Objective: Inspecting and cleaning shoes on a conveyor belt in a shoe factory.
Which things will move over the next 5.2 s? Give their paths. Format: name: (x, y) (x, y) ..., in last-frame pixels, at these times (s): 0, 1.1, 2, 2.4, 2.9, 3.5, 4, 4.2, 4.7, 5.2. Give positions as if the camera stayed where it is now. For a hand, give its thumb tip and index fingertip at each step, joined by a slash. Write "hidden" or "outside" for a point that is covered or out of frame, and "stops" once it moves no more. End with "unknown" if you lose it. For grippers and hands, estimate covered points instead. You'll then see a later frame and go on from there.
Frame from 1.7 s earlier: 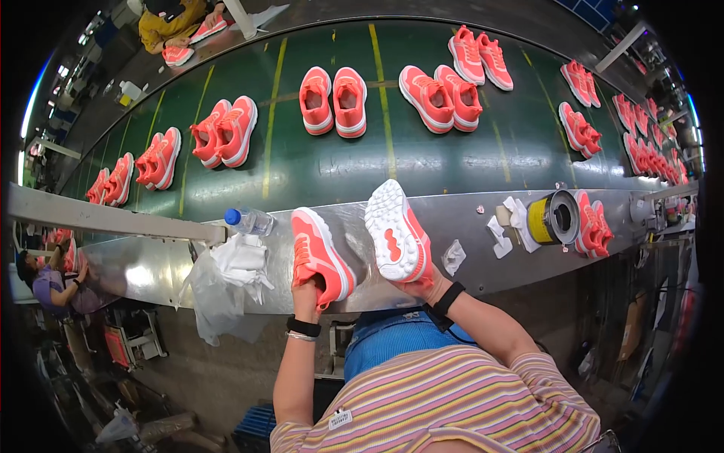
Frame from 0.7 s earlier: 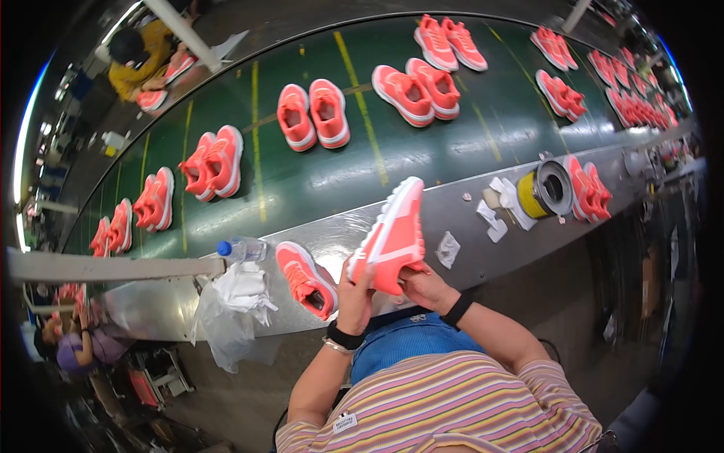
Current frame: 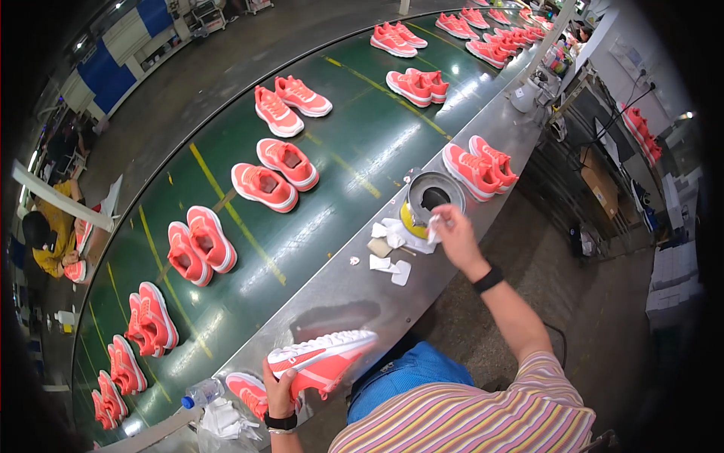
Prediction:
coral sneaker: (321, 359) (339, 342) (337, 340) (332, 343) stops
small white cloth: (434, 228) (356, 304) (337, 321) (334, 321) (332, 314) (291, 333) (309, 331) (311, 331) (311, 324) (315, 325)
left hand: (292, 370)/(279, 353) (316, 345)/(299, 328) (321, 341)/(314, 336) (295, 343)/(294, 344) (274, 350)/(269, 348) (311, 340)/(300, 335) (318, 352)/(303, 358) (333, 343)/(303, 353) unknown
right hand: (432, 226)/(430, 218) (366, 302)/(364, 298) (344, 319)/(342, 317) (344, 316)/(342, 314) (344, 308)/(341, 304) (309, 335)/(307, 331) (329, 329)/(326, 325) (331, 328)/(327, 322) (319, 322)/(320, 319) (329, 329)/(328, 323)

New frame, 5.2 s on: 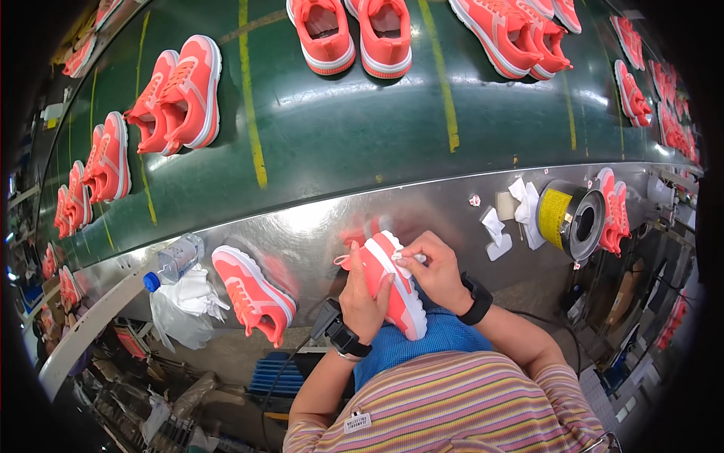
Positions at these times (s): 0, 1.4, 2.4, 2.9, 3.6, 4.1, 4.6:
coral sneaker: (255, 293) (255, 293) (255, 293) (255, 293) (255, 293) (250, 276) (356, 324)
coral sneaker: (393, 284) (383, 283) (390, 309) (408, 350) (288, 300) (266, 312) outside
small white cloth: (403, 262) (399, 278) (430, 275) (414, 297) (429, 245) (436, 240) (436, 240)
left hand: (390, 276)/(351, 245) (376, 286)/(337, 254) (353, 287)/(315, 238) (354, 303)/(315, 252) (323, 303)/(357, 303) (253, 303)/(254, 299) (263, 291)/(269, 292)
right hand: (402, 260)/(404, 252) (401, 275)/(401, 268) (430, 275)/(431, 268) (418, 289)/(416, 281) (436, 249)/(429, 241) (309, 314)/(276, 315) (431, 329)/(425, 275)

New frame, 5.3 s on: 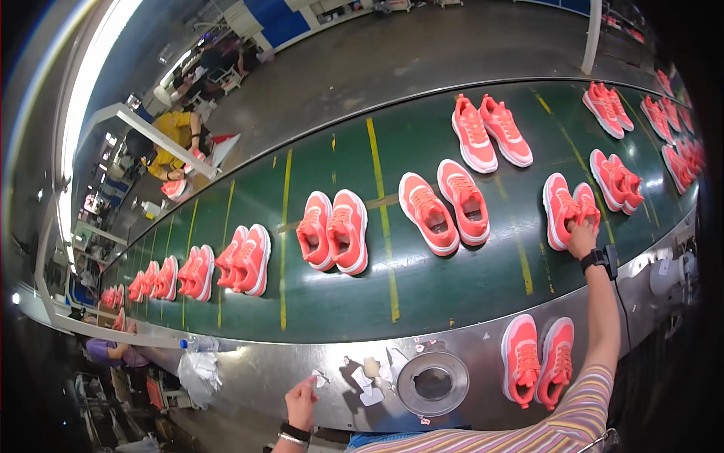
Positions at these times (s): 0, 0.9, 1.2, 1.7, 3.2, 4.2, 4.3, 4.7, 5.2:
coral sneaker: (559, 210) (570, 225) stops
coral sneaker: (585, 208) (589, 233) stops
pair of coral sneakers: (446, 207) (480, 223) (607, 318) (611, 303) (594, 331) stops
coral sneaker: (316, 230) (323, 221) (331, 222) (261, 330) (222, 365) stops
coral sneaker: (347, 231) (362, 228) (367, 229) (293, 330) (241, 376) stops
coral sneaker: (233, 257) (233, 257) (233, 257) (233, 257) (233, 257) (263, 261) (266, 262) (270, 254) (233, 319)
coral sneaker: (253, 259) (253, 259) (253, 259) (253, 259) (281, 257) (290, 249) (293, 249) (301, 256) (258, 300)
pair of coral sneakers: (197, 273) (197, 273) (197, 273) (197, 273) (220, 271) (223, 266) (222, 268) (179, 278) (138, 374)
left hand: (309, 379)/(318, 378) (353, 267)/(358, 265) (353, 265)/(358, 260) (285, 361)/(290, 354) (215, 292)/(218, 291) (223, 299)/(227, 298) (221, 299)/(226, 299) (161, 289)/(170, 292) (141, 392)/(143, 391)
right hand: (573, 246)/(574, 224) (487, 267)/(498, 251) (596, 373)/(610, 352) (612, 356)/(618, 333) (279, 288)/(270, 266) (281, 290)/(282, 278) (283, 290)/(285, 278) (277, 269)/(286, 252) (237, 331)/(247, 320)

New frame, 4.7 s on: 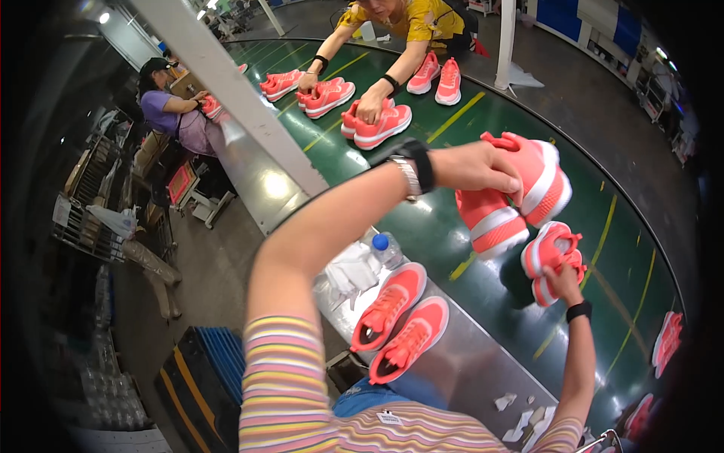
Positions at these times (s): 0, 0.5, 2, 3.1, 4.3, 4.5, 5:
coral sneaker: (549, 249) (551, 326) (478, 361) (478, 361) (447, 376) (447, 381) (439, 386)
coral sneaker: (561, 279) (583, 330) (488, 377) (488, 377) (487, 403) (483, 405) (476, 410)
pair of coral sneakers: (511, 190) (226, 220) (307, 204) stops
left hand: (515, 191)/(512, 204) (213, 257)/(217, 256) (470, 444)/(480, 437) (484, 425)/(488, 412) (417, 384)/(426, 378) (417, 389)/(425, 384) (412, 395)/(421, 385)
right hand: (546, 272)/(559, 264) (547, 343)/(555, 335) (489, 443)/(496, 436) (508, 414)/(509, 413) (483, 415)/(484, 404) (481, 416)/(478, 408) (474, 422)/(471, 411)

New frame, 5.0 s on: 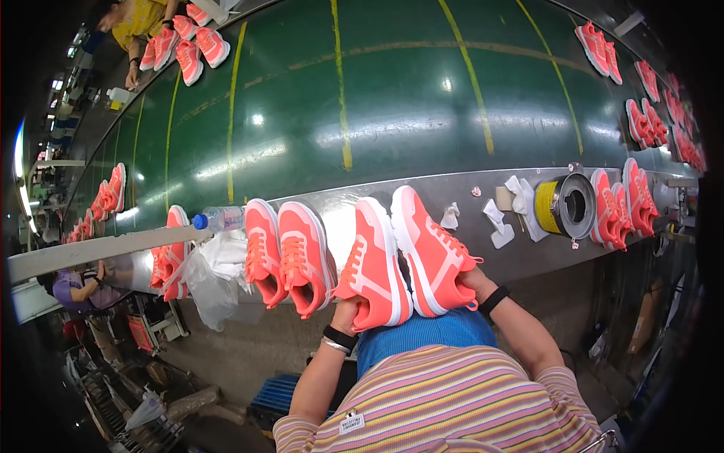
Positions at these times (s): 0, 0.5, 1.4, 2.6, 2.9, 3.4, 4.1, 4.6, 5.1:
coral sneaker: (264, 251) (264, 251) (264, 251) (264, 251) (264, 251) (264, 251) (264, 251) (264, 251) (290, 240)
coral sneaker: (374, 265) (372, 266) (371, 252) (362, 251) (352, 228) (372, 177) (539, 82) (546, 88) (546, 88)
coral sneaker: (431, 251) (443, 250) (413, 243) (444, 230) (441, 197) (439, 162) (560, 95) (573, 92) (573, 92)
left hand: (365, 294)/(366, 278) (357, 291)/(360, 274) (377, 291)/(341, 266) (330, 248)/(352, 245) (316, 224)/(343, 217) (348, 175)/(374, 169) (531, 93)/(525, 91) (416, 211)/(414, 193) (289, 272)/(285, 260)
right hand: (446, 262)/(436, 254) (463, 266)/(451, 251) (431, 283)/(443, 237) (472, 213)/(456, 223) (469, 183)/(447, 188) (473, 146)/(445, 143) (562, 104)/(556, 101) (548, 83)/(540, 81) (336, 279)/(342, 249)

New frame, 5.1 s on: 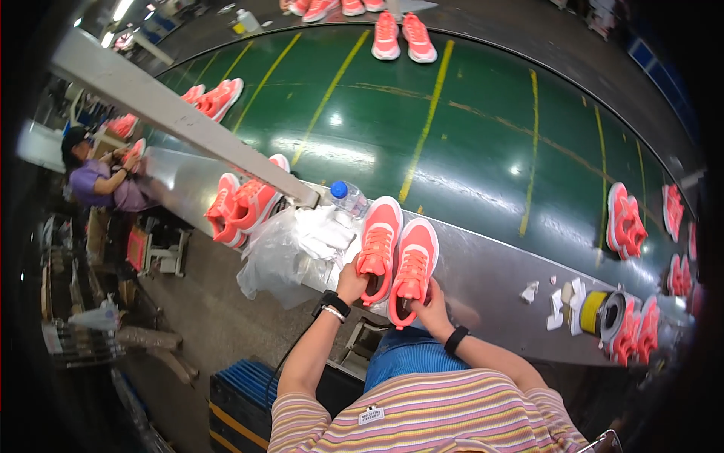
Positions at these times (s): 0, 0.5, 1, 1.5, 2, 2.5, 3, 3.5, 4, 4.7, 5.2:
coral sneaker: (379, 247) (402, 268) (417, 274) (416, 276) (419, 270) (424, 266) (420, 273) (419, 257) (436, 230) (428, 251) (528, 171)
coral sneaker: (413, 270) (466, 282) (485, 282) (496, 293) (498, 288) (486, 276) (479, 282) (495, 267) (496, 237) (481, 261) (561, 181)
left hand: (368, 276)/(366, 263) (388, 292)/(396, 283) (402, 302)/(410, 287) (400, 300)/(403, 278) (391, 294)/(387, 255) (408, 301)/(396, 265) (406, 275)/(404, 262) (396, 239)/(412, 251) (421, 227)/(443, 227) (431, 282)/(430, 260) (536, 200)/(535, 189)
right hand: (413, 301)/(425, 278) (474, 299)/(463, 288) (487, 305)/(479, 290) (497, 310)/(492, 294) (493, 317)/(512, 287) (469, 311)/(503, 281) (488, 287)/(485, 275) (519, 261)/(497, 258) (510, 238)/(488, 228) (469, 289)/(479, 268) (551, 206)/(554, 195)

